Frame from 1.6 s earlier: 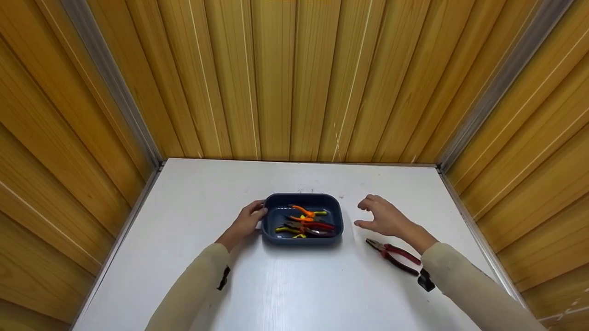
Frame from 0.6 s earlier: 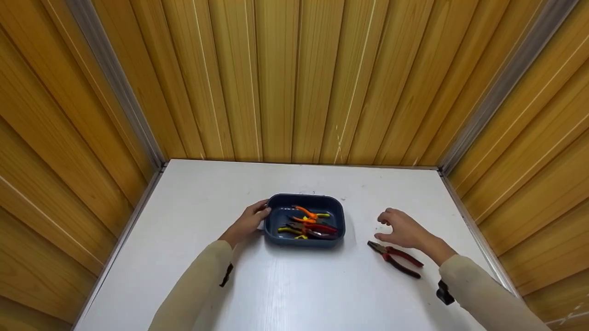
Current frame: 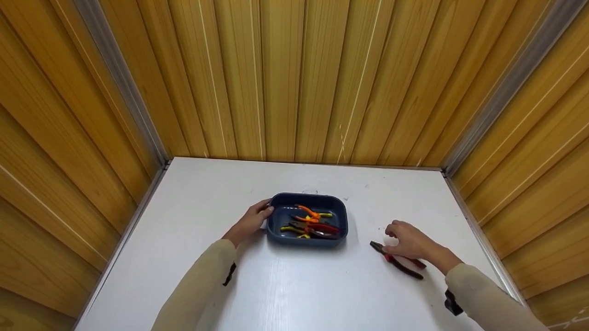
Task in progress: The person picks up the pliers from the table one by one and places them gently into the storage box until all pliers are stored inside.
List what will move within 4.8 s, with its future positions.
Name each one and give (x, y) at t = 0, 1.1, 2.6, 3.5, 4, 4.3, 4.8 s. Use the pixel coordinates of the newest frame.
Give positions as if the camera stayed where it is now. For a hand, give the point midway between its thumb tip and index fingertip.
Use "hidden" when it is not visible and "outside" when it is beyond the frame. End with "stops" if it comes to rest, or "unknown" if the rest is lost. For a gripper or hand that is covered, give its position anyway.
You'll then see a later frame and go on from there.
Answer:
right hand: (389, 245) (398, 261) (398, 261) (397, 261) (397, 261) (398, 262) (395, 256)

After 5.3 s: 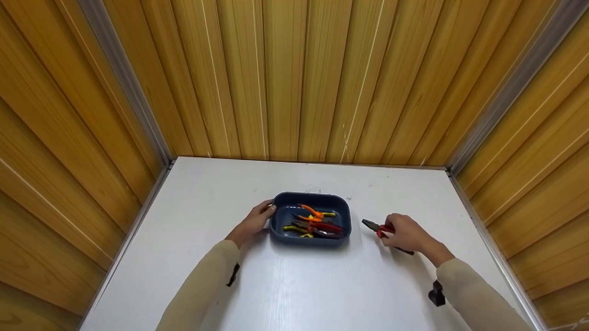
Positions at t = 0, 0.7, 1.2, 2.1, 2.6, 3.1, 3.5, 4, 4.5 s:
red and black combination pliers: (385, 232) (378, 221) (370, 218) (357, 212) (350, 210) (342, 209) (335, 209) (330, 210) (323, 212)
right hand: (390, 238) (381, 228) (373, 225) (360, 218) (353, 217) (345, 215) (338, 214) (334, 215) (327, 216)

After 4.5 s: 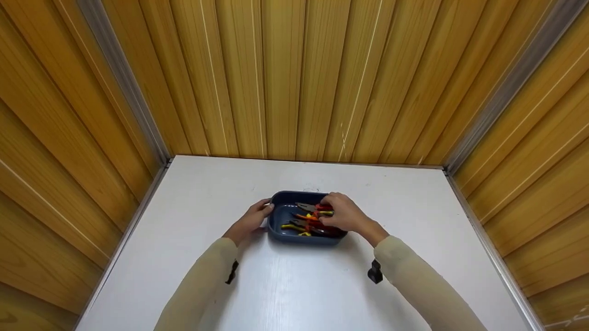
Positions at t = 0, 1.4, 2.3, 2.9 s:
red and black combination pliers: (320, 211) (297, 225) stops
right hand: (324, 215) (300, 227) stops

